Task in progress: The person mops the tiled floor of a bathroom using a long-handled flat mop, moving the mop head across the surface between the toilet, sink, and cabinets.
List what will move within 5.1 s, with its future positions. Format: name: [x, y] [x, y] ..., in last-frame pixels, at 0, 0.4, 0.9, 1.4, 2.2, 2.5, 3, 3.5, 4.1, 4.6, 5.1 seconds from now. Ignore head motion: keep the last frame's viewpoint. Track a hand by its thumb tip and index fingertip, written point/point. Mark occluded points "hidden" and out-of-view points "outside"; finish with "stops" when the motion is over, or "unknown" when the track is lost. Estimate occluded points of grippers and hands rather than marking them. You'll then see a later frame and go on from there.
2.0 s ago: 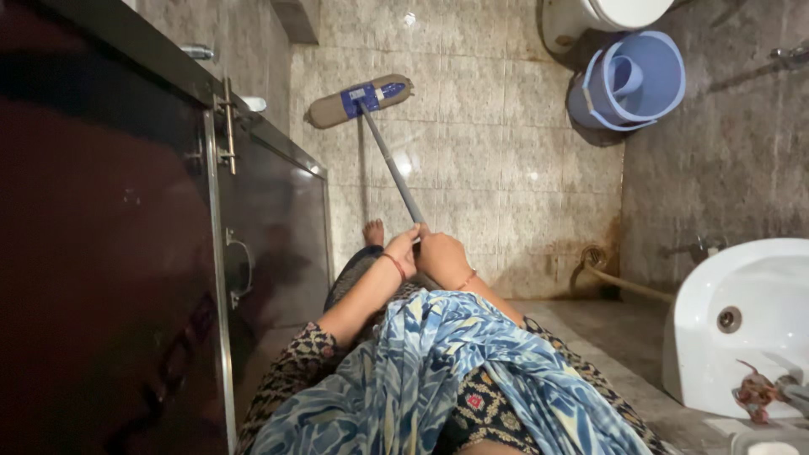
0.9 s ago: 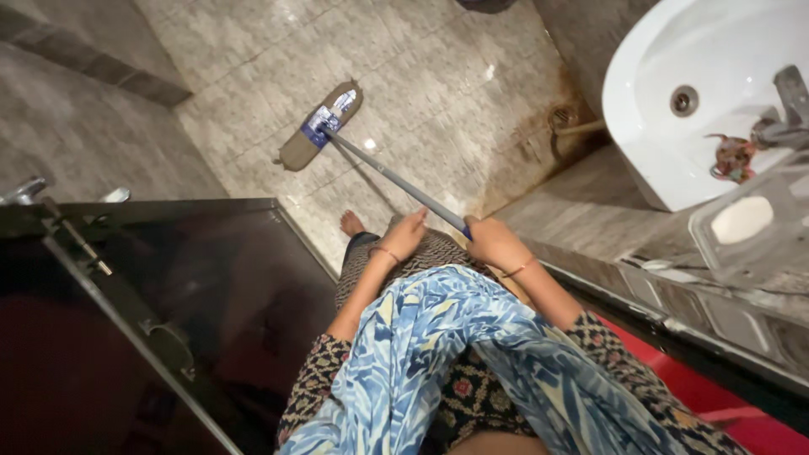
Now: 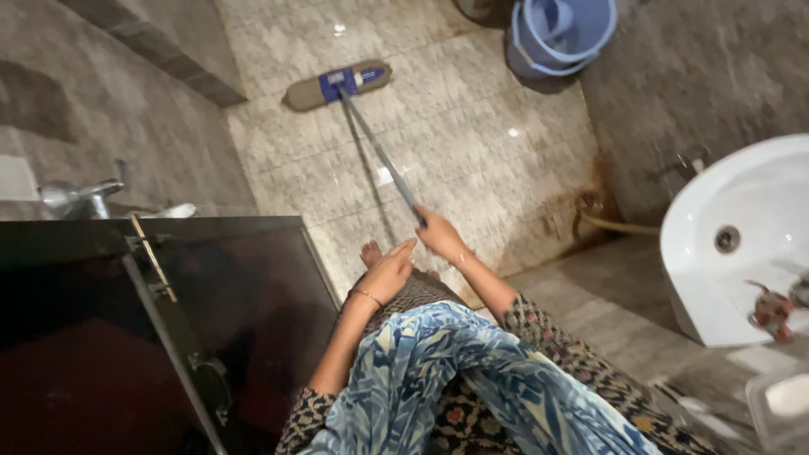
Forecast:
long-handled flat mop: [364, 126] [337, 28] [404, 118] [456, 227] [439, 101] [443, 78] [455, 149] [474, 222] [444, 106] [430, 80] [440, 176]
left hand: [409, 263]/[411, 242] [364, 241]/[362, 223] [399, 268]/[398, 246] [435, 297]/[445, 268] [370, 262]/[369, 227] [376, 268]/[374, 234] [433, 290]/[441, 257] [445, 284]/[453, 256] [384, 254]/[385, 223] [377, 258]/[376, 226] [421, 294]/[422, 263]
right hand: [421, 227]/[417, 206] [398, 98]/[392, 84] [471, 224]/[470, 201] [509, 361]/[517, 334] [464, 204]/[470, 186] [469, 161]/[468, 144] [481, 266]/[487, 234] [531, 360]/[534, 324] [499, 220]/[497, 189] [472, 181]/[467, 154] [502, 301]/[496, 268]

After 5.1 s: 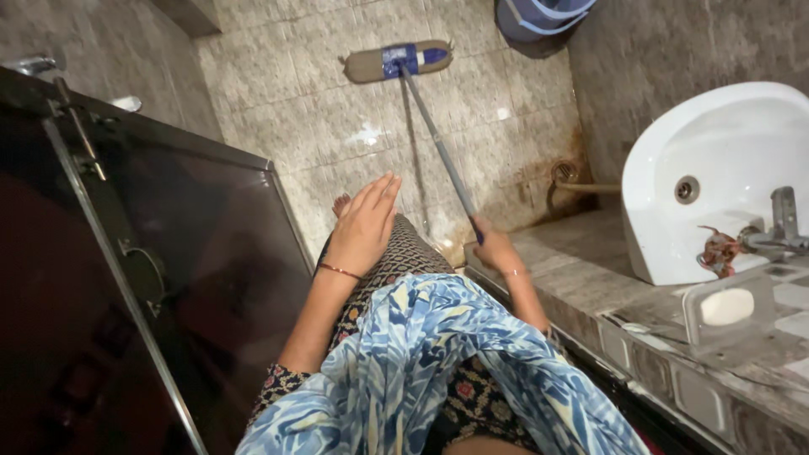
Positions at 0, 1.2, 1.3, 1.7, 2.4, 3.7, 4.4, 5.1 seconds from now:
long-handled flat mop: [425, 115] outside outside outside [436, 103] [447, 37] [413, 179] [389, 34]
left hand: [394, 211]/[397, 178] [301, 129]/[296, 100] [288, 119]/[283, 94] [279, 128]/[273, 100] [384, 200]/[386, 169] [396, 190]/[399, 161] [451, 256]/[453, 262] [378, 183]/[383, 167]
right hand: [478, 248]/[475, 214] [410, 110]/[408, 85] [389, 59]/[393, 35] [406, 25]/outside [480, 240]/[483, 212] [460, 138]/[461, 112] [459, 298]/[458, 261] [424, 151]/[421, 126]

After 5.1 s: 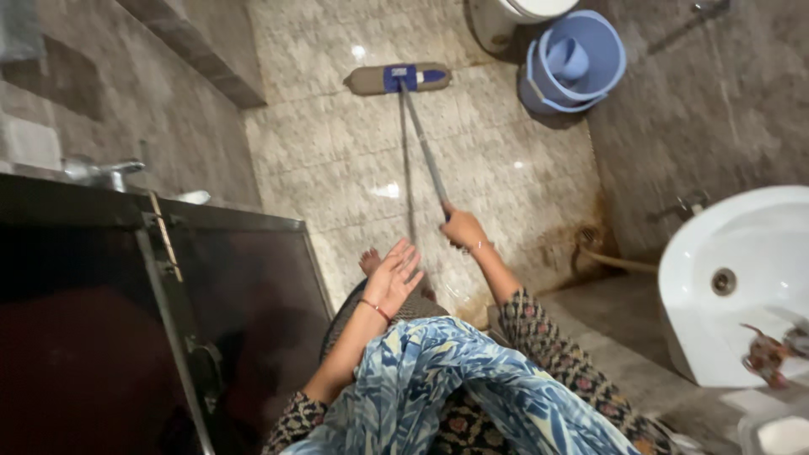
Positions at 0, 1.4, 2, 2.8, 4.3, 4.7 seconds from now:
long-handled flat mop: [416, 121] [423, 217] [404, 90] [409, 157] [388, 63] [407, 145]
left hand: [401, 258]/[405, 240] [459, 300]/[473, 277] [406, 253]/[400, 221] [433, 263]/[441, 236] [379, 251]/[378, 226] [432, 261]/[438, 239]
right hand: [445, 227]/[442, 202] [469, 316]/[466, 299] [437, 173]/[436, 163] [451, 250]/[447, 239] [437, 148]/[434, 133] [460, 248]/[456, 228]

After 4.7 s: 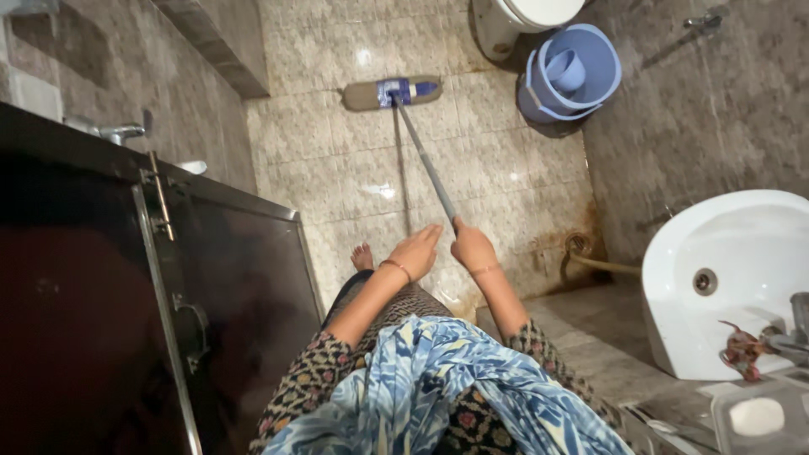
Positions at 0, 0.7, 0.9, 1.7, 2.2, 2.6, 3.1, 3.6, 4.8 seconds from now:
long-handled flat mop: [415, 136] [423, 187] [411, 146] [410, 70] [436, 192] [438, 190] [429, 39] [439, 70] [462, 150]
left hand: [433, 250]/[439, 229] [458, 287]/[465, 263] [425, 256]/[427, 233] [389, 239]/[386, 217] [462, 273]/[481, 259] [460, 292]/[473, 271] [398, 234]/[403, 214] [395, 239]/[397, 219] [418, 258]/[430, 235]
right hand: [460, 239]/[457, 220] [467, 295]/[472, 275] [442, 253]/[449, 231] [450, 152]/[448, 147] [493, 302]/[495, 291] [490, 307]/[487, 288] [463, 112]/[463, 114] [477, 155]/[474, 145] [484, 259]/[485, 246]

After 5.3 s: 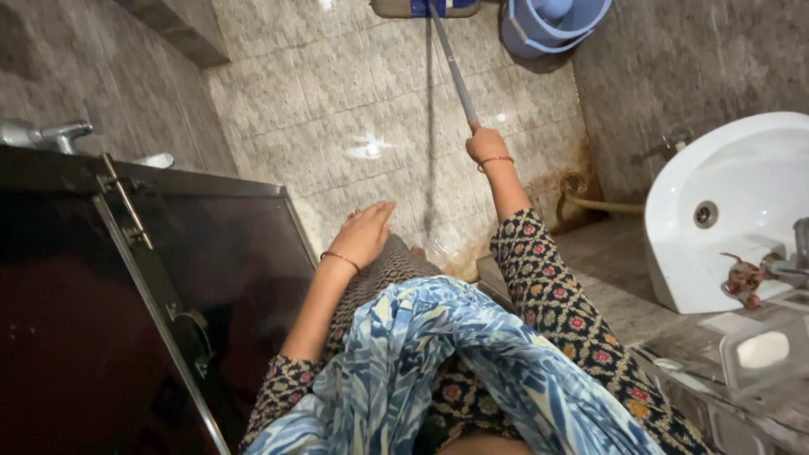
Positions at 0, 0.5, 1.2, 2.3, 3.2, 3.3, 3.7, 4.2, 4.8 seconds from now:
long-handled flat mop: [445, 43] [446, 162] [443, 127] [413, 148] [392, 44] [390, 38] [396, 82] [422, 182] [400, 97]
left hand: [387, 228]/[390, 204] [471, 250]/[491, 232] [443, 226]/[454, 199] [444, 240]/[455, 221] [399, 221]/[396, 190] [398, 220]/[394, 188] [414, 237]/[415, 208] [448, 272]/[451, 242] [407, 239]/[408, 213]
right hand: [474, 139]/[471, 120] [487, 283]/[486, 252] [486, 244]/[486, 214] [462, 264]/[455, 228] [440, 149]/[431, 131] [439, 139]/[430, 120] [449, 195]/[440, 169] [473, 302]/[470, 271] [452, 213]/[444, 186]

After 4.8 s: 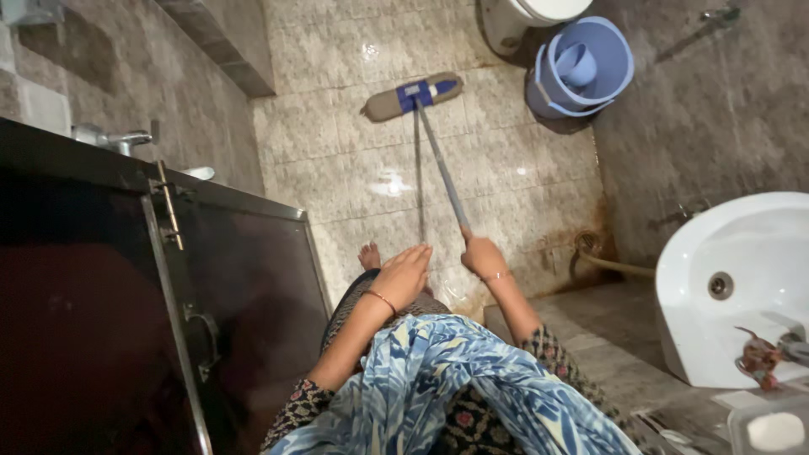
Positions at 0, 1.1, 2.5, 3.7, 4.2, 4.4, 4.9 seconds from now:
long-handled flat mop: [432, 140] [425, 188] [418, 119] [404, 82] [409, 98] [412, 129] [422, 186]
left hand: [425, 273]/[428, 249] [444, 293]/[455, 266] [413, 221]/[411, 184] [403, 209]/[402, 176] [411, 229]/[410, 198] [430, 240]/[431, 214] [450, 276]/[454, 254]
right hand: [470, 253]/[464, 226] [453, 297]/[454, 274] [465, 216]/[457, 199] [438, 165]/[437, 157] [458, 197]/[451, 178] [459, 231]/[452, 209] [473, 292]/[462, 263]

